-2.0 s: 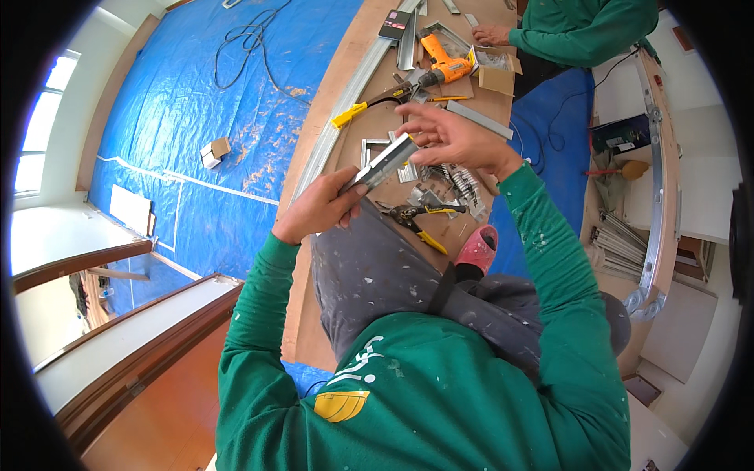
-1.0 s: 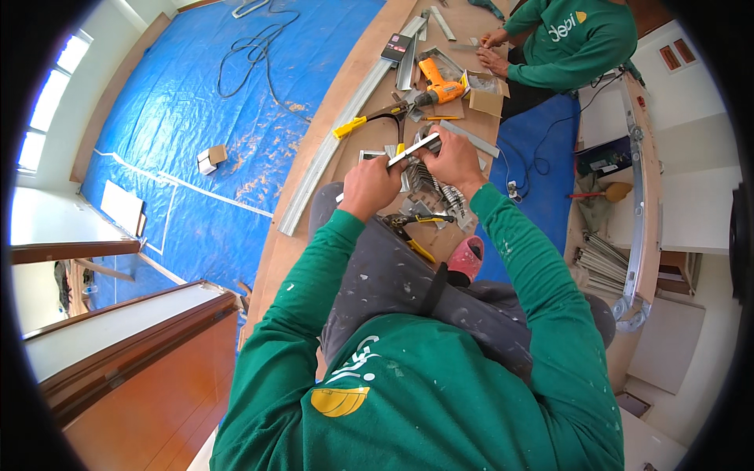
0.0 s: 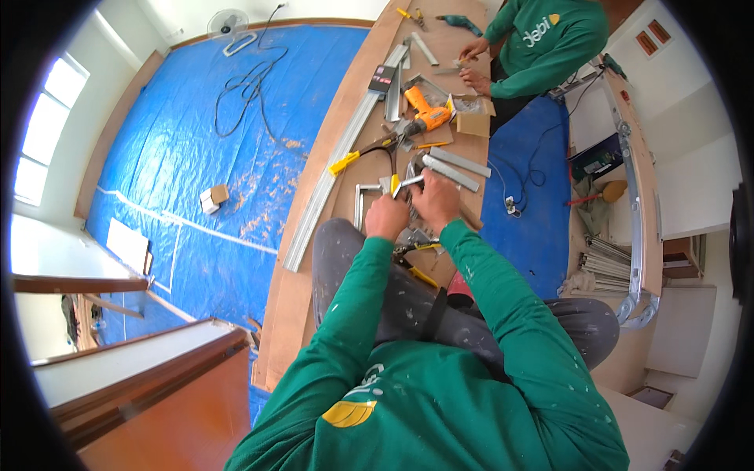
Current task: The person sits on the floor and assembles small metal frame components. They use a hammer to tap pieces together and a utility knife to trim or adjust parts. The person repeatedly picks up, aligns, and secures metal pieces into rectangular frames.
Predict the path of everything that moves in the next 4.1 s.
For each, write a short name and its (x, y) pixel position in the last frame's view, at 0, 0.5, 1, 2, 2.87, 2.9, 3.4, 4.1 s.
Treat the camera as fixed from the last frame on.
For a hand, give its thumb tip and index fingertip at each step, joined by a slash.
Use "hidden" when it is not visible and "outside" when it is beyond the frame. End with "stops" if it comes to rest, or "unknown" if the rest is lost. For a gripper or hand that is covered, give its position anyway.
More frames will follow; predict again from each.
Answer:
silver metal channel piece: (404, 185) (437, 174) (444, 198) (452, 247) (437, 284) (435, 281) (434, 262) (436, 240)
left hand: (403, 193)/(391, 207) (440, 189)/(436, 175) (426, 214)/(420, 199) (418, 251)/(423, 230) (416, 291)/(419, 273) (413, 290)/(417, 273) (423, 287)/(422, 257) (433, 261)/(430, 240)
right hand: (409, 185)/(424, 182) (435, 170)/(447, 183) (450, 232)/(454, 191) (465, 257)/(477, 236) (448, 300)/(450, 281) (447, 300)/(447, 278) (424, 292)/(422, 237) (444, 215)/(427, 206)

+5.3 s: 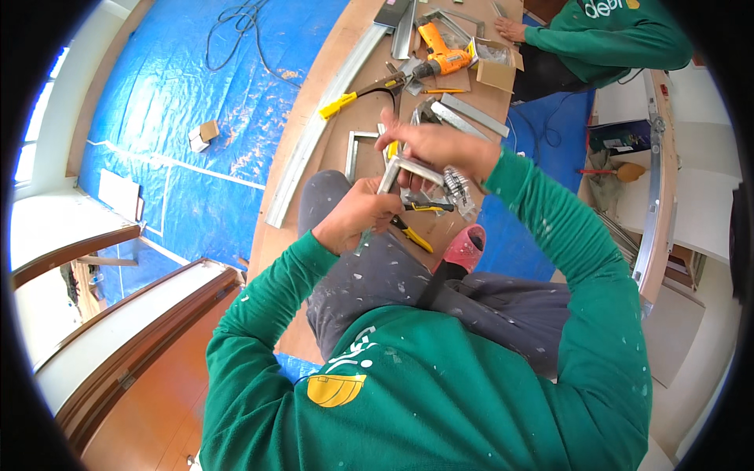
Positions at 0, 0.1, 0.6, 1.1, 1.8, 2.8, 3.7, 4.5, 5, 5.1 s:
silver metal channel piece: (395, 165) (376, 160) (354, 135) (309, 125) (259, 168) (302, 198) (317, 131) (492, 170) (477, 153) (476, 154)
claw hammer with wooden handle: (431, 119) (431, 119) (451, 134) (453, 109) (412, 57) (461, 154) (536, 158) (521, 201) stops
left hand: (401, 209)/(405, 204) (392, 200)/(386, 199) (375, 164)/(373, 160) (330, 126)/(337, 144) (214, 166)/(286, 183) (266, 185)/(323, 219) (317, 139)/(328, 144) (480, 168)/(481, 160) (465, 150)/(467, 146) (463, 150)/(465, 147)
right hand: (385, 114)/(381, 150) (397, 86)/(391, 114) (457, 146)/(464, 136) (451, 121)/(460, 121) (456, 64)/(473, 108) (478, 150)/(492, 182) (547, 173)/(556, 184) (514, 200)/(512, 209) stops

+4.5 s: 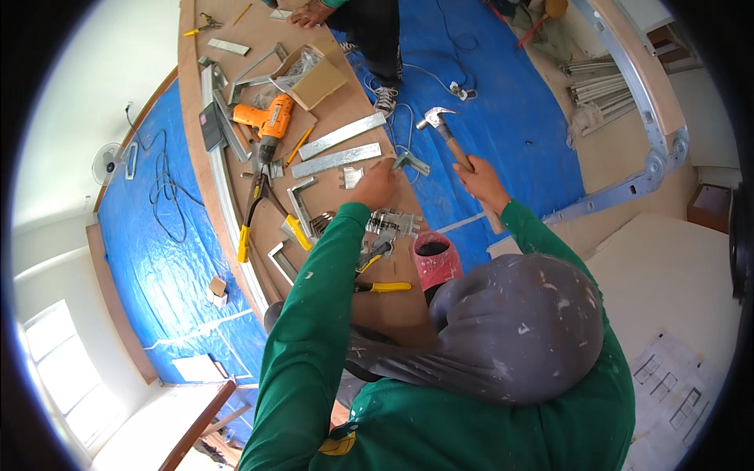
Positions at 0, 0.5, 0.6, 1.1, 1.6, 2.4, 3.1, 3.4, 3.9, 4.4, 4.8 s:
silver metal channel piece: (406, 160) (380, 158) (380, 160) (392, 153) (393, 153) (349, 171) (402, 190) (345, 203) (263, 275) (251, 292) (262, 299)
claw hammer with wooden handle: (461, 158) (460, 160) (457, 161) (447, 171) (442, 167) (431, 157) (436, 162) (416, 172) (264, 218) (188, 246) (214, 226)
left hand: (392, 171)/(390, 160) (366, 168)/(366, 162) (365, 170)/(365, 165) (375, 165)/(376, 161) (375, 166)/(377, 161) (348, 183)/(363, 187) (394, 216)/(397, 201) (354, 228)/(345, 215) (289, 281)/(296, 288) (270, 300)/(280, 301) (280, 309)/(284, 308)
right hand: (452, 165)/(460, 173) (456, 171)/(466, 175) (454, 173)/(465, 176) (449, 181)/(459, 181) (445, 178)/(455, 177) (417, 182)/(421, 172) (409, 181)/(419, 169) (415, 189)/(423, 193) (273, 228)/(308, 204) (172, 260)/(215, 248) (214, 243)/(250, 238)

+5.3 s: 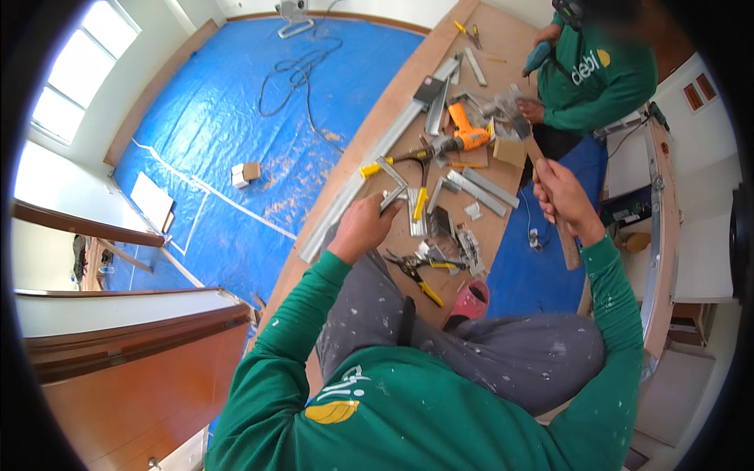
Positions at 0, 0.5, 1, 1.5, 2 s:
silver metal channel piece: (398, 188) (363, 114) (358, 98) (382, 134) (418, 134)
claw hammer with wooden handle: (541, 167) (495, 211) (496, 221) (491, 252) (437, 315)
left hand: (400, 201)/(382, 209) (382, 141)/(374, 133) (371, 129)/(375, 122) (388, 152)/(370, 130) (421, 149)/(405, 139)
right hand: (533, 162)/(532, 183) (493, 223)/(503, 234) (499, 230)/(508, 238) (489, 259)/(492, 267) (447, 328)/(441, 324)

